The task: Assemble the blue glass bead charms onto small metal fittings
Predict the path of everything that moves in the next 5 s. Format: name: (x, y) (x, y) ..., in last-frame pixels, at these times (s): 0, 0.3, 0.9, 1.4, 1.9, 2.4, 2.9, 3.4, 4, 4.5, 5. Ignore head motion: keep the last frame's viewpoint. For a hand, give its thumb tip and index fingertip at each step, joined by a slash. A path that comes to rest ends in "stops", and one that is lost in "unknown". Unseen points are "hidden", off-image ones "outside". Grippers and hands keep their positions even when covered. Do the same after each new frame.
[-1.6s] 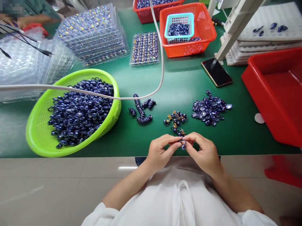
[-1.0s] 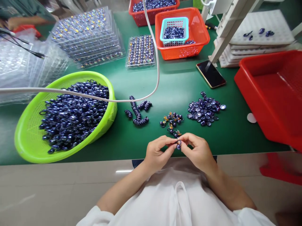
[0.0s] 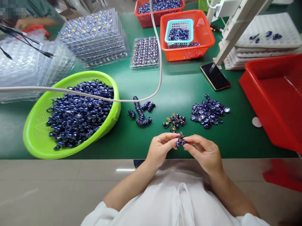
blue bead charm with ring: (179, 143) (176, 143) (177, 144) (181, 146) (180, 150) (180, 142) (180, 149) (182, 149) (180, 150) (160, 148) (130, 140)
left hand: (179, 140)/(179, 136) (177, 140)/(176, 136) (175, 142)/(179, 139) (176, 146)/(183, 140) (177, 147)/(181, 146) (179, 147)/(180, 138) (179, 145)/(178, 145) (187, 159)/(186, 141) (187, 157)/(186, 146) (164, 158)/(164, 136) (133, 144)/(129, 136)
right hand: (185, 146)/(184, 141) (180, 144)/(181, 140) (180, 144)/(180, 142) (182, 145)/(182, 142) (179, 147)/(176, 141) (184, 143)/(180, 138) (181, 147)/(179, 141) (182, 151)/(180, 151) (181, 153)/(177, 151) (163, 151)/(157, 146) (157, 156)/(147, 139)

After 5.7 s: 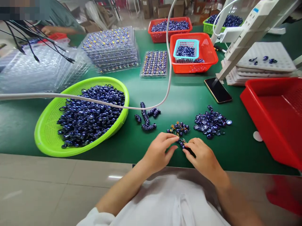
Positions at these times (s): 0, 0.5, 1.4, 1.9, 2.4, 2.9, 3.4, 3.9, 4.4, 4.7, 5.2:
blue bead with metal fitting: (182, 144) (190, 142) (183, 156) (185, 156) (186, 156) (183, 156) (180, 158) (181, 153) (188, 148) (187, 147) (183, 151)
blue oval ring: hidden hidden hidden hidden hidden hidden hidden (180, 142) (183, 148) (181, 149) (182, 151)
left hand: (176, 146)/(182, 139) (187, 147)/(188, 142) (184, 157)/(182, 154) (182, 159)/(178, 156) (166, 135)/(165, 130) (155, 131)/(159, 132) (175, 140)/(175, 139) (182, 146)/(181, 139) (185, 153)/(185, 146) (184, 153)/(184, 147) (182, 154)/(187, 149)
right hand: (186, 148)/(184, 147) (193, 143)/(189, 143) (185, 158)/(179, 154) (185, 162)/(179, 163) (190, 156)/(189, 157) (187, 156)/(186, 158) (184, 158)/(181, 157) (186, 155)/(183, 155) (190, 146)/(190, 144) (190, 147)/(190, 148) (187, 151)/(188, 155)

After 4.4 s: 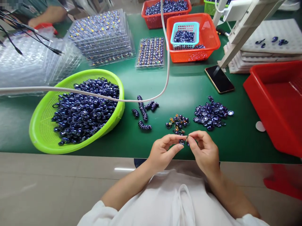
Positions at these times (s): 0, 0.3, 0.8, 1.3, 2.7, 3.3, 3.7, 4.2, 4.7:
blue bead with metal fitting: (187, 141) (186, 140) (182, 144) (181, 145) (182, 143) (183, 144) (180, 143) (188, 138) (186, 136)
blue oval ring: (182, 142) (180, 142) (181, 144) (180, 144) (181, 142) (182, 143) (181, 140) (181, 136) (181, 135)
left hand: (184, 147)/(184, 140) (183, 146)/(183, 140) (181, 147)/(186, 142) (181, 147)/(182, 143) (182, 143)/(185, 139) (185, 146)/(185, 144) (180, 138)/(180, 136) stops
right hand: (190, 139)/(189, 137) (189, 140)/(189, 141) (186, 145)/(187, 148) (183, 143)/(184, 147) (186, 144)/(186, 146) (184, 144)/(186, 146) (184, 148)/(181, 147) (187, 142)/(189, 142) (188, 144)/(187, 137)

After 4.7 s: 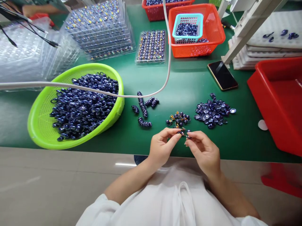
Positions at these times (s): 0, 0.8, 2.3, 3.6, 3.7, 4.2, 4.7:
blue bead with metal fitting: (187, 134) (189, 142) (184, 145) (186, 143) (185, 142) (184, 140) (177, 135)
blue oval ring: (182, 133) (184, 138) (184, 141) (188, 139) (186, 138) (185, 136) (180, 133)
blue oval cap: hidden hidden hidden hidden hidden (189, 137) (182, 134)
left hand: (181, 135)/(181, 132) (184, 139)/(185, 135) (183, 143)/(189, 139) (184, 140)/(186, 137) (184, 138)/(185, 136) (186, 137)/(186, 134) (179, 133)/(178, 131)
right hand: (188, 141)/(188, 135) (192, 143)/(188, 140) (190, 145)/(184, 144) (208, 125)/(206, 123) (207, 123)/(206, 121) (192, 138)/(191, 140) (187, 138)/(183, 133)

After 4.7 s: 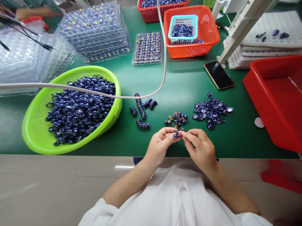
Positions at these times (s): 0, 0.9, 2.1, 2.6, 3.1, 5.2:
blue bead with metal fitting: (176, 136) (180, 140) (181, 145) (181, 140) (180, 147) hidden
blue oval ring: (178, 133) (181, 136) (182, 141) (182, 137) (184, 141) hidden
blue oval cap: (181, 134) (182, 137) (182, 139) (183, 137) (186, 141) hidden
left hand: (177, 134)/(176, 131) (180, 138)/(181, 133) (178, 142)/(184, 139) (184, 144)/(185, 135) (182, 141)/(180, 144) (96, 110)/(73, 94)
right hand: (186, 138)/(182, 133) (184, 139)/(182, 137) (181, 140)/(179, 136) (186, 138)/(183, 135) (184, 144)/(181, 138) (190, 132)/(186, 126)

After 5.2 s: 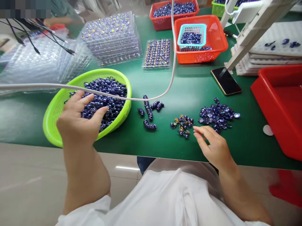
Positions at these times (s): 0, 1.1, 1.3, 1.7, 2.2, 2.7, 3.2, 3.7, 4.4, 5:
blue bead with metal fitting: hidden (191, 144) (190, 146) (186, 146) (185, 142) (187, 146) (187, 146) (190, 143) (184, 144) (189, 142)
blue oval ring: hidden hidden hidden hidden hidden hidden hidden (171, 132) (183, 139) (187, 144)
left hand: (110, 110)/(93, 95) (188, 145)/(188, 142) (188, 146)/(188, 144) (187, 144)/(187, 142) (187, 143)/(181, 139) (157, 128)/(157, 123) (163, 126)/(161, 127) (171, 132)/(169, 132) (185, 141)/(186, 136) (187, 146)/(190, 140)
right hand: (197, 136)/(192, 130) (193, 146)/(190, 139) (189, 152)/(184, 139) (190, 148)/(188, 147) (188, 145)/(187, 143) (191, 147)/(189, 148) (192, 146)/(191, 148) (192, 145)/(192, 146) (187, 147)/(184, 146) (193, 141)/(192, 142)

